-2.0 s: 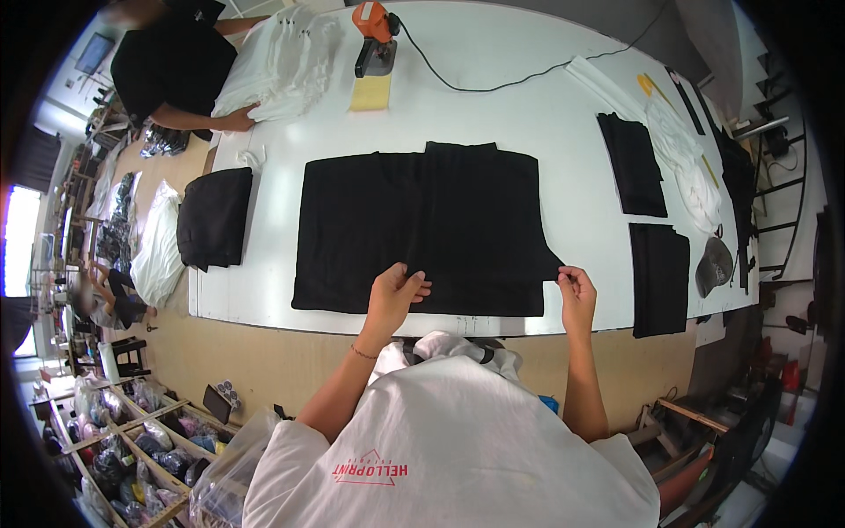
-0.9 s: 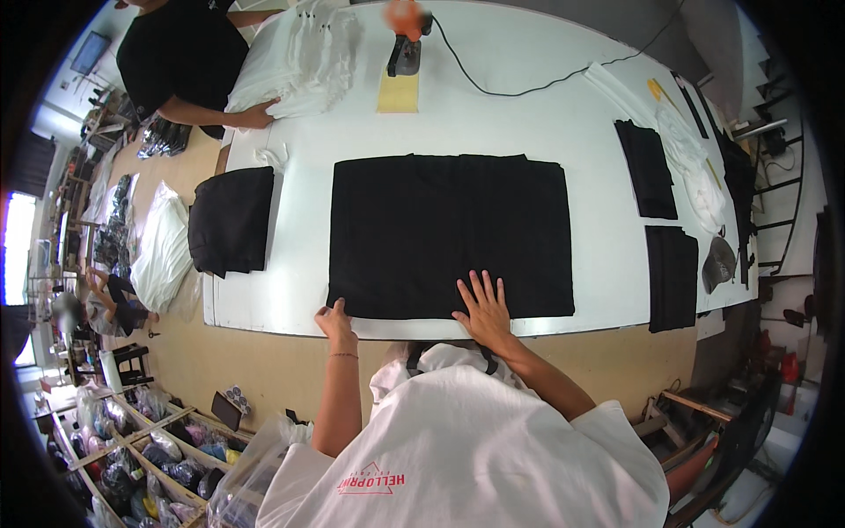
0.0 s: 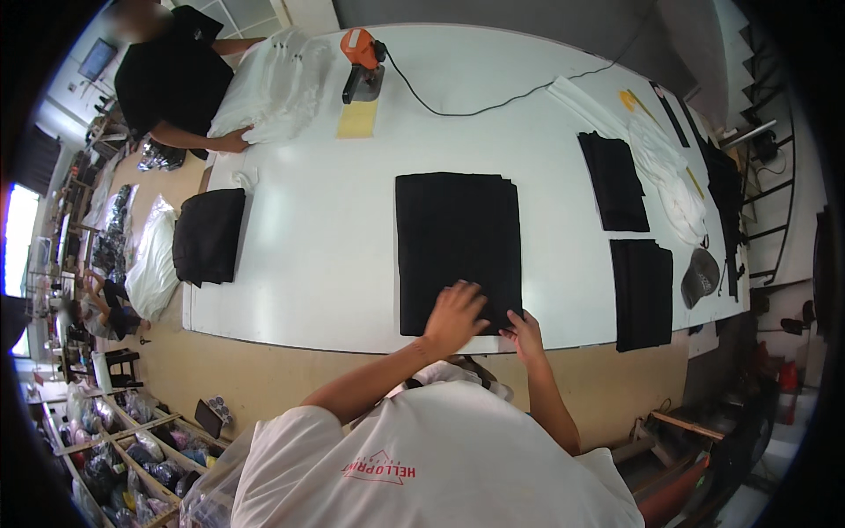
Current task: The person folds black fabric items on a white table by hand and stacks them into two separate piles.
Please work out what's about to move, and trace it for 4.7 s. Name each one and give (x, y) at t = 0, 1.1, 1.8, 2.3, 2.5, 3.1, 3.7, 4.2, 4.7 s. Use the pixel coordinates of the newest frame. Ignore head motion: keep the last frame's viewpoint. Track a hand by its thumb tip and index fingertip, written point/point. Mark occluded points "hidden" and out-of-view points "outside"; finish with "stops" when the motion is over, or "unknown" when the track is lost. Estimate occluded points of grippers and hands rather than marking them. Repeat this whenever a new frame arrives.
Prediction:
black fabric piece: (459, 251) (453, 253) (389, 249) (389, 241) (395, 234) (399, 262) (401, 262) (388, 257) (398, 260)
left hand: (484, 322)/(483, 299) (444, 312)/(439, 282) (403, 315)/(389, 285) (414, 282)/(405, 252) (408, 276)/(408, 251) (369, 337)/(379, 323) (377, 234)/(381, 238) (368, 279)/(363, 270) (380, 275)/(375, 252)
right hand: (512, 310)/(505, 310) (504, 320)/(519, 329) (428, 311)/(443, 285) (431, 309)/(448, 285) (441, 298)/(462, 275) (479, 330)/(489, 324) (496, 248)/(491, 254) (396, 272)/(414, 243) (405, 265)/(417, 239)

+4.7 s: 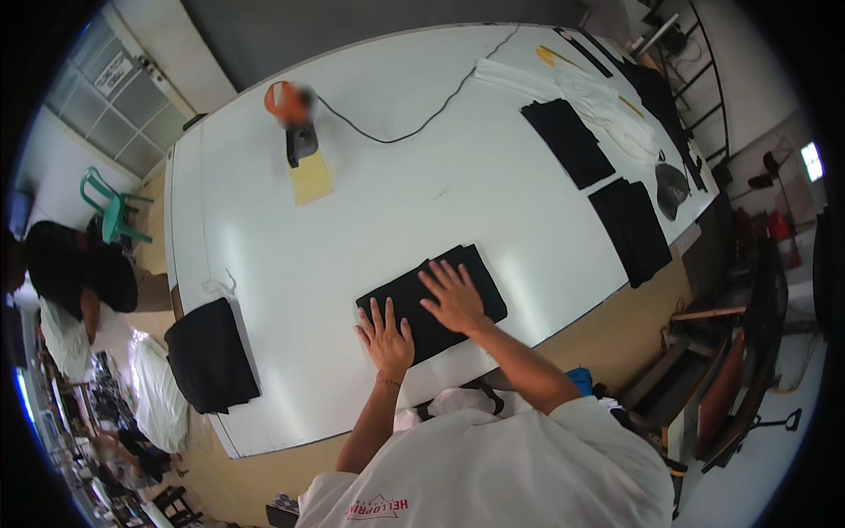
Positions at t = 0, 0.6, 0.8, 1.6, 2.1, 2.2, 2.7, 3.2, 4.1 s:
black fabric piece: (428, 304) (466, 311) (525, 252) (578, 135) (570, 135) stops
left hand: (403, 321)/(387, 301) (415, 327)/(407, 321) (470, 238)/(450, 240) (447, 332)/(443, 332) (451, 347)/(445, 349) (453, 342)/(447, 344) (253, 340)/(225, 337) (261, 367)/(240, 358) (258, 365)/(234, 346)
right hand: (423, 302)/(423, 272) (490, 312)/(482, 313) (546, 274)/(531, 271) (594, 162)/(614, 162) (547, 130)/(558, 117) (555, 148)/(566, 130) (560, 264)/(575, 243) (451, 320)/(455, 290) (448, 327)/(450, 296)

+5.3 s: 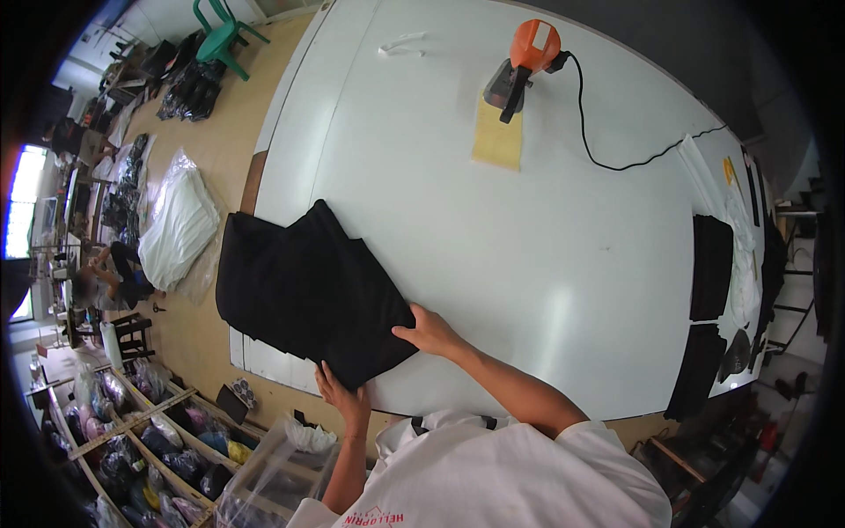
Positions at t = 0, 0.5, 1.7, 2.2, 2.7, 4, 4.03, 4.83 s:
black fabric piece: (712, 267) (712, 267) (712, 267) (712, 267) (699, 262) (692, 266) stops
black fabric piece: (333, 297) (334, 293) (344, 305) (315, 294) (403, 291) stops
left hand: (357, 381)/(322, 362) (356, 382)/(322, 360) (344, 368)/(316, 350) (320, 351)/(293, 340) (499, 338)/(499, 325) (660, 249)/(659, 257) (655, 249)/(654, 256) (640, 294)/(650, 292)
right hand: (395, 329)/(403, 306) (395, 329)/(401, 308) (412, 319)/(419, 311) (672, 298)/(676, 298) (715, 271)/(718, 269) (698, 210)/(702, 199) (691, 209)/(694, 199) (653, 332)/(646, 331)

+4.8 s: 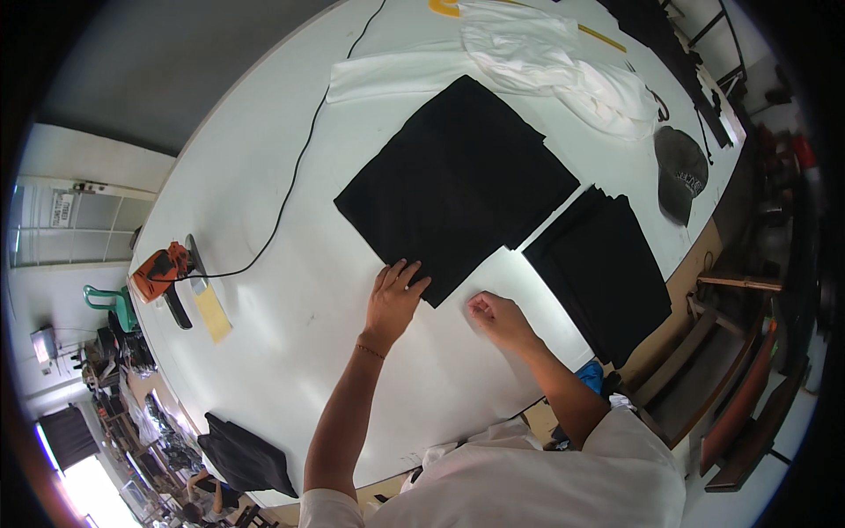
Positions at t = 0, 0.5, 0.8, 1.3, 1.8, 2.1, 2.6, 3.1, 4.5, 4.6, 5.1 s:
black fabric piece: (446, 195) (440, 190) (442, 194) (432, 189) (406, 174) (407, 172) (408, 173) (404, 171) (452, 194) (451, 194) (443, 187)
left hand: (413, 292)/(426, 277) (324, 188)/(330, 187) (338, 205)/(344, 205) (317, 163)/(313, 158) (265, 157)/(267, 156) (269, 147)/(281, 145) (296, 136)/(307, 136) (311, 137)/(324, 136) (411, 301)/(430, 276) (421, 304)/(433, 281) (427, 253)/(419, 249)
right hand: (473, 309)/(473, 307) (454, 290)/(455, 284) (454, 292)/(456, 285) (450, 240)/(456, 224) (444, 267)/(451, 225) (446, 268)/(452, 226) (454, 148)/(451, 134) (445, 127)/(451, 120) (539, 152)/(553, 146) (541, 158)/(556, 152) (402, 245)/(409, 217)

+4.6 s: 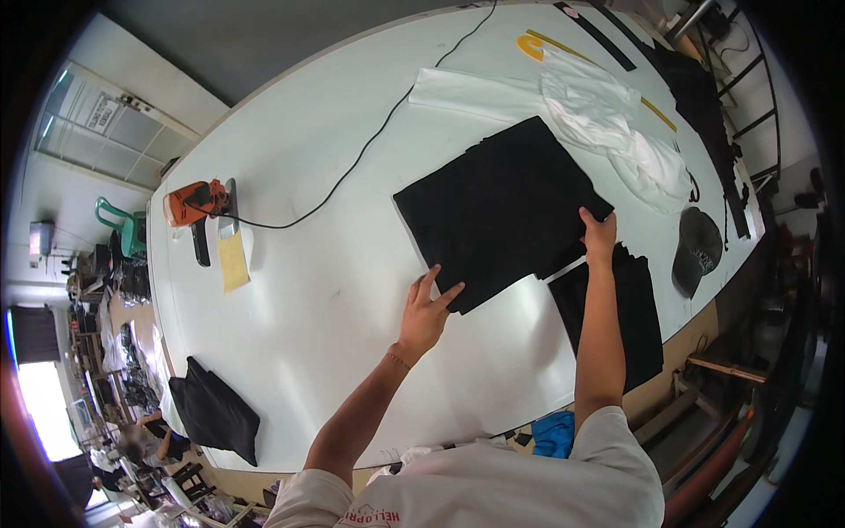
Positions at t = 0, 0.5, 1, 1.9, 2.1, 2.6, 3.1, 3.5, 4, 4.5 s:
black fabric piece: (500, 215) (497, 207) (541, 189) (527, 194) stops
left hand: (445, 307)/(463, 288) (463, 262)/(455, 257) (412, 356)/(416, 347) (292, 348)/(283, 339) (264, 293)/(249, 281) (265, 290)/(256, 276) (268, 290)/(258, 276) (263, 303)/(259, 292) (259, 433)/(254, 439) (255, 434)/(243, 425)
right hand: (583, 207)/(596, 205) (445, 247)/(457, 225) (568, 174)/(564, 161) (439, 305)/(447, 280) (433, 375)/(439, 357) (446, 378)/(457, 364) (450, 377)/(461, 364) (446, 371)/(456, 358) (348, 368)/(347, 351) (258, 416)/(257, 389)

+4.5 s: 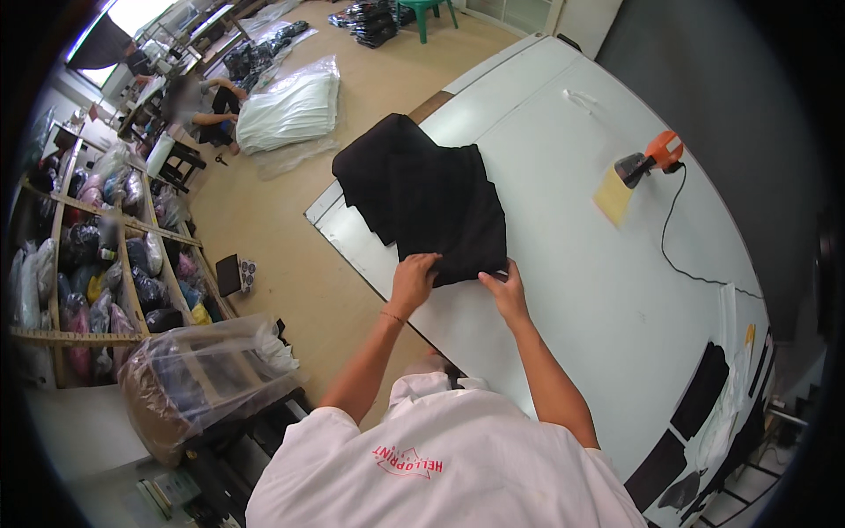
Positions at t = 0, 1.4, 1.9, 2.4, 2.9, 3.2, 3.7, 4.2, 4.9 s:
black fabric piece: (446, 214) (617, 301) (566, 308) (564, 307) (564, 308) (558, 311) (564, 312) (559, 309) (576, 300)
left hand: (434, 274)/(439, 254) (518, 291)/(535, 283) (505, 365)/(508, 353) (497, 346)/(499, 335) (539, 263)/(539, 256) (532, 243)/(532, 226) (546, 235)/(538, 219) (546, 235)/(540, 220) (556, 267)/(566, 254)
right hand: (480, 276)/(497, 256) (645, 425)/(654, 400) outside unknown

